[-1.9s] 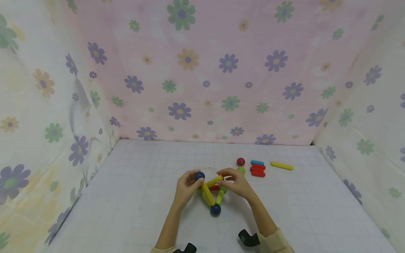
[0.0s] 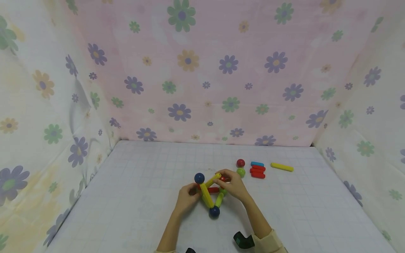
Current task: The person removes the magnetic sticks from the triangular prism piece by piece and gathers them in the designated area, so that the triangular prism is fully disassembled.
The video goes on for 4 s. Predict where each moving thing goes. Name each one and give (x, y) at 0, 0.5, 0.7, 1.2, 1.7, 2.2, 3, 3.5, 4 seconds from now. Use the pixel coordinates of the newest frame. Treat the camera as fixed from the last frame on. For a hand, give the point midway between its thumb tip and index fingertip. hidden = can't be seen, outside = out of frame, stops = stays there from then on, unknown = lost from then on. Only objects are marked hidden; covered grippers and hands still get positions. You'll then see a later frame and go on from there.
magnetic stick and ball structure: (211, 195) (211, 195) (211, 195) (211, 196) (211, 196) (209, 194) (203, 180) (201, 179) (200, 179)
long yellow magnetic stick: (213, 180) (212, 181) (212, 180) (212, 180) (213, 180) (213, 179) (207, 169) stops
dark blue magnetic ball: (199, 179) (199, 179) (199, 179) (199, 179) (199, 179) (199, 175) (195, 161) (197, 158) (197, 157)
long yellow magnetic stick: (207, 195) (207, 195) (207, 195) (207, 195) (207, 195) (205, 193) (196, 178) (195, 175) (194, 173)
left hand: (205, 190) (205, 190) (205, 190) (205, 190) (205, 190) (202, 188) (204, 185) (200, 187) (198, 186)
right hand: (218, 179) (219, 178) (219, 178) (219, 178) (224, 180) (232, 183) (228, 182) (228, 185) (226, 187)

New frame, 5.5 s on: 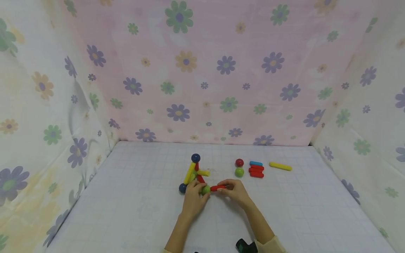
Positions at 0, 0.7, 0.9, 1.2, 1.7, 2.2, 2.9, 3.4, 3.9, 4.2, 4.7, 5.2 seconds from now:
magnetic stick and ball structure: (196, 179) (195, 178) (195, 178) (195, 178) (195, 178) (195, 178) (195, 178) (195, 178) (197, 179) (199, 181) (203, 184) (206, 188)
short red magnetic stick: (218, 188) (227, 183) (232, 182) (240, 181) (250, 178) (256, 177) stops
long yellow magnetic stick: (203, 173) (203, 173) (203, 173) (203, 173) (203, 173) (203, 173) (203, 173) (203, 173) (204, 174) (207, 175) (211, 177) (215, 178)
dark blue magnetic ball: (196, 158) (196, 158) (196, 158) (196, 158) (196, 158) (196, 158) (196, 158) (196, 158) (197, 159) (199, 161) (202, 163) (202, 165)
long yellow magnetic stick: (189, 174) (189, 173) (189, 173) (189, 173) (189, 173) (189, 173) (189, 173) (189, 173) (191, 174) (193, 176) (197, 179) (200, 179)
left hand: (212, 190) (212, 190) (212, 190) (212, 190) (212, 190) (212, 190) (212, 190) (212, 190) (214, 191) (216, 193) (220, 195) (209, 191)
right hand: (222, 188) (231, 183) (236, 182) (245, 181) (256, 178) (262, 177) (265, 177) (267, 177) (259, 174) (246, 174) (222, 175) (219, 179)

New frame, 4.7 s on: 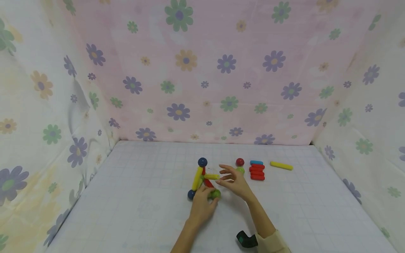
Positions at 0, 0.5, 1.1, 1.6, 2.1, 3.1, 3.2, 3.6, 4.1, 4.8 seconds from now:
magnetic stick and ball structure: (203, 183) (206, 187) (209, 200) stops
long yellow magnetic stick: (211, 176) (215, 178) (217, 184) (216, 186) (215, 185) (232, 180) (235, 179) (250, 175) (265, 170) (279, 172)
dark blue magnetic ball: (202, 162) (203, 165) (201, 176) (200, 180) stops
long yellow magnetic stick: (197, 179) (200, 179) (202, 196) (202, 200) stops
left hand: (221, 195) (210, 191) (204, 187) (207, 191) (208, 191) (203, 191) stops
right hand: (222, 174) (219, 179) (223, 182) (221, 185) (220, 185) (238, 179) (241, 179) (258, 173) (274, 170) (289, 171)

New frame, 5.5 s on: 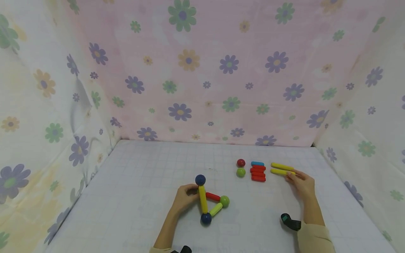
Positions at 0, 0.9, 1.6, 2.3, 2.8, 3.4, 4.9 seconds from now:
right hand: (293, 171) (295, 172) (297, 172) (265, 172) (233, 181) (213, 190) (200, 182)

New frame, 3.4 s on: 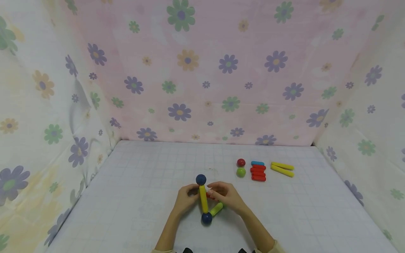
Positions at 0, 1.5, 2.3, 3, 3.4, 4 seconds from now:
dark blue magnetic ball: (201, 180) (201, 181) (202, 181) (206, 174) (217, 172) (239, 175)
right hand: (213, 190) (200, 182) (201, 181) (208, 174) (219, 171) (241, 175)

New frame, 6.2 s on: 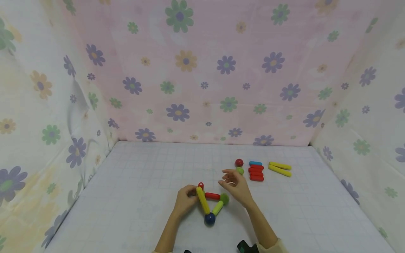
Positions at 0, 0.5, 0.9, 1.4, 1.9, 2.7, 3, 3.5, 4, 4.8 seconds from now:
magnetic stick and ball structure: (211, 204) (211, 206) (211, 208) (209, 204) (209, 201) (206, 189) stops
long yellow magnetic stick: (203, 200) (203, 201) (203, 201) (208, 197) (218, 201) (213, 195) (213, 195) (215, 192) (230, 183) (259, 180)
right hand: (225, 178) (203, 187) (203, 192) (209, 188) (225, 196) (221, 193) (221, 194) (223, 194) (240, 183) (269, 179)

